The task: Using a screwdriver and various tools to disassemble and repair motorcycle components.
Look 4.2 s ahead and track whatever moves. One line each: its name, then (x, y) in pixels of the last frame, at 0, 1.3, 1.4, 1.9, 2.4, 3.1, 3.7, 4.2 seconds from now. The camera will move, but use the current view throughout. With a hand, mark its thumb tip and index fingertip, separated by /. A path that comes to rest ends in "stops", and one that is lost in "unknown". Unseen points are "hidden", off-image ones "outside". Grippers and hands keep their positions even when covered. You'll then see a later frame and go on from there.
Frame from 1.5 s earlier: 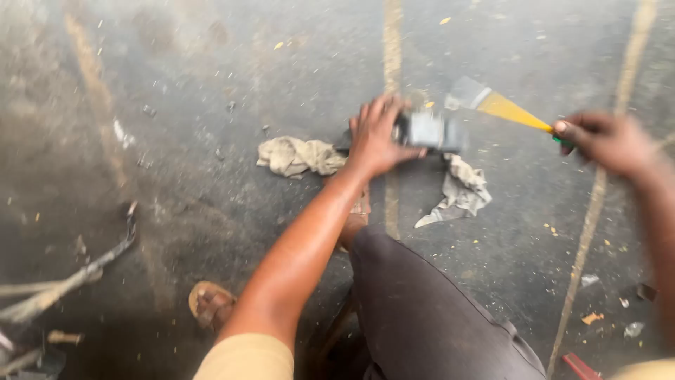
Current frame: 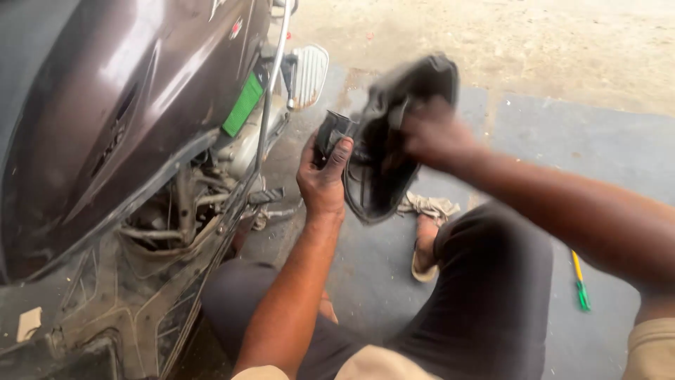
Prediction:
black plastic air filter cover: (395, 137) (373, 153) (366, 147) (360, 139) (341, 158) (339, 175) (353, 180) (359, 175)
light grey rag: hidden (371, 142) (358, 182) (369, 173) (378, 183) (474, 121) (410, 124) (399, 161)
left hand: (345, 143)/(334, 127) (320, 161)/(323, 153) (312, 159)/(314, 151) (314, 155)/(315, 154) (315, 151)/(296, 163) (324, 158)/(295, 157) (341, 167)/(313, 158) (345, 167)/(318, 155)
right hand: (413, 154)/(409, 145) (370, 176)/(358, 163) (380, 204)/(360, 197) (381, 204)/(355, 180) (436, 185)/(429, 176) (507, 112)/(502, 109) (391, 166)/(395, 156) (372, 196)/(373, 186)

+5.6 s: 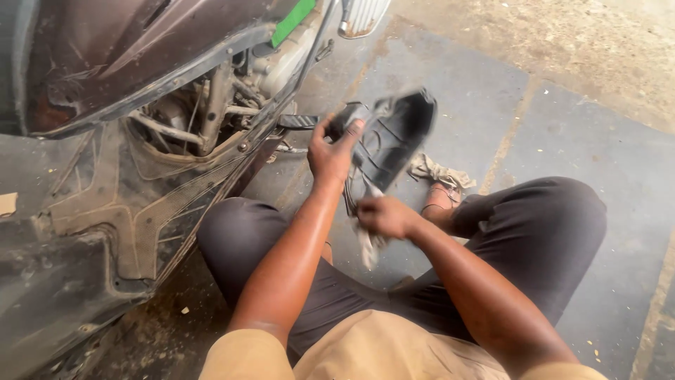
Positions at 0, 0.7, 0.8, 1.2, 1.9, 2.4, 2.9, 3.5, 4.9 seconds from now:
black plastic air filter cover: (388, 142) (433, 204) (419, 153) (382, 122) (286, 85) (300, 68) (308, 66) (306, 69) (304, 83)
light grey rag: (369, 230) (395, 254) stops
brown scooter body panel: (148, 42) (148, 42) (148, 42) (148, 42) (148, 42) (148, 42) (148, 42) (148, 42) outside
left hand: (361, 123)/(336, 116) (392, 186)/(405, 137) (377, 140)/(373, 115) (343, 121)/(339, 117) (233, 122)/(225, 117) (236, 103)/(228, 97) (231, 100)/(219, 97) (229, 97)/(217, 93) (239, 100)/(234, 97)
right hand: (363, 221)/(366, 222) (460, 151)/(424, 161) (458, 149)/(427, 143) (410, 134)/(402, 117) (298, 108)/(299, 101) (289, 106)/(305, 99) (266, 123)/(308, 93) (296, 72)/(314, 49) (318, 59)/(316, 42)

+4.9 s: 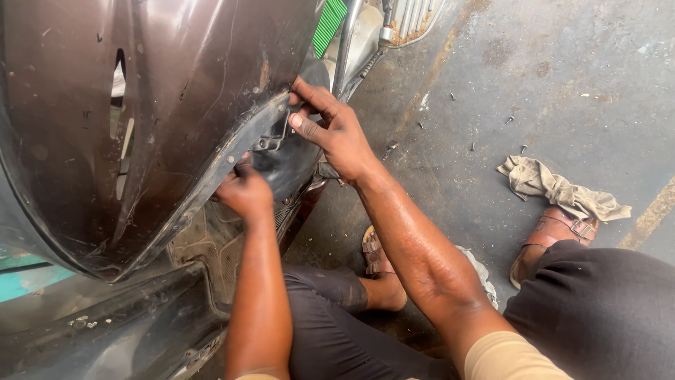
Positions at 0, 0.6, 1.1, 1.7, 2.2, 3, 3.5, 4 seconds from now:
black plastic air filter cover: (287, 150) (288, 147) (293, 137) (319, 72) (342, 36) (338, 4) (311, 56) (311, 56)
brown scooter body panel: (148, 116) (160, 104) (178, 105) (171, 89) (166, 89) (166, 93) (189, 122) (162, 133)
left hand: (243, 155)/(239, 149) (254, 148)/(248, 141) (260, 128)/(258, 126) (274, 108)/(280, 105) (298, 84)/(305, 80) (329, 101)/(314, 84) (139, 253)/(166, 224) (101, 241)/(128, 231)
right hand: (292, 122)/(294, 81) (309, 109)/(307, 80) (307, 108)/(308, 78) (297, 116)/(307, 74) (293, 123)/(297, 80) (289, 127)/(296, 78) (267, 117)/(269, 69) (252, 132)/(253, 78)

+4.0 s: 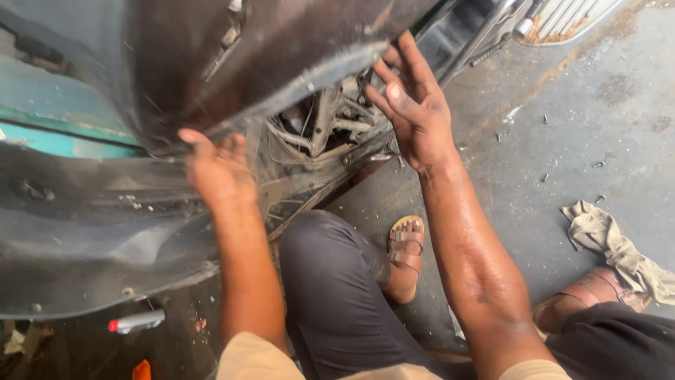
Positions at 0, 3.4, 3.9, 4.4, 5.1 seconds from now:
black plastic air filter cover: (459, 32) (459, 32) (459, 32) (459, 32) (443, 19)
brown scooter body panel: (264, 53) outside (406, 2) (332, 35) (221, 15)
left hand: (186, 129)/(206, 131) (228, 133)/(227, 133) (263, 128)/(257, 126) (289, 138)/(280, 130) (380, 69)/(354, 68)

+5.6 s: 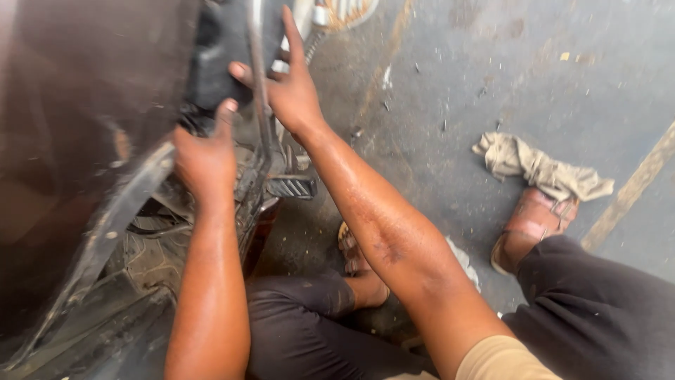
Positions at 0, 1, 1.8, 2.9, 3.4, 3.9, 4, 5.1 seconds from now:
black plastic air filter cover: (237, 53) (230, 71) (224, 67) (242, 49) (246, 48) (239, 78) (234, 89) hidden
handful of small screws: (441, 103) (441, 103) (441, 103) (441, 103) (389, 98) (432, 153) (434, 159) (473, 237)
left hand: (234, 108)/(195, 122) (240, 96)/(185, 98) (234, 100)/(181, 99) (244, 104)/(174, 99) (248, 102)/(180, 93) (247, 107)/(203, 103) (247, 107)/(212, 115) (449, 198)/(459, 208)
right hand: (237, 72)/(294, 12) (249, 90)/(265, 22) (484, 130)/(490, 125) (399, 95)/(406, 92) (395, 113)/(394, 107) (432, 144)/(451, 148) (434, 153)/(449, 154) (648, 308)/(669, 308)

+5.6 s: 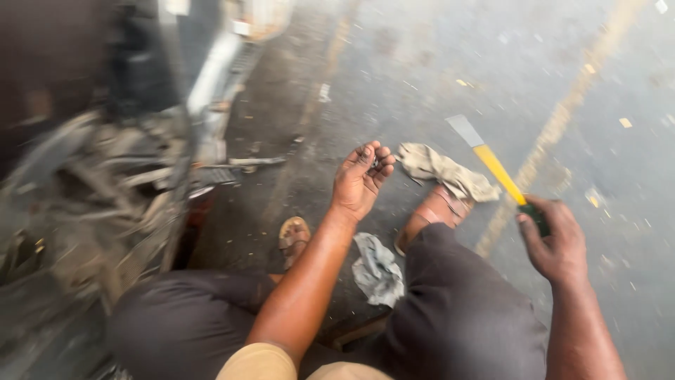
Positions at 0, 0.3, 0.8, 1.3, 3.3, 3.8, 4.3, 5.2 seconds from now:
black plastic air filter cover: (148, 58) (148, 58) (148, 58) (148, 58) (174, 17) (176, 6) (169, 14) (178, 19)
yellow screwdriver with green handle: (504, 179) (417, 173) (416, 171) (413, 164) hidden outside outside outside
handful of small screws: (376, 163) (344, 171) (343, 156) (340, 154) hidden hidden hidden hidden
left hand: (367, 150)/(376, 145) (337, 160)/(347, 154) (330, 147)/(338, 145) (332, 143)/(338, 142) outside outside outside outside/(241, 3)
right hand: (525, 215)/(535, 198) (457, 195)/(448, 175) (453, 191)/(448, 173) (450, 185)/(448, 168) unknown

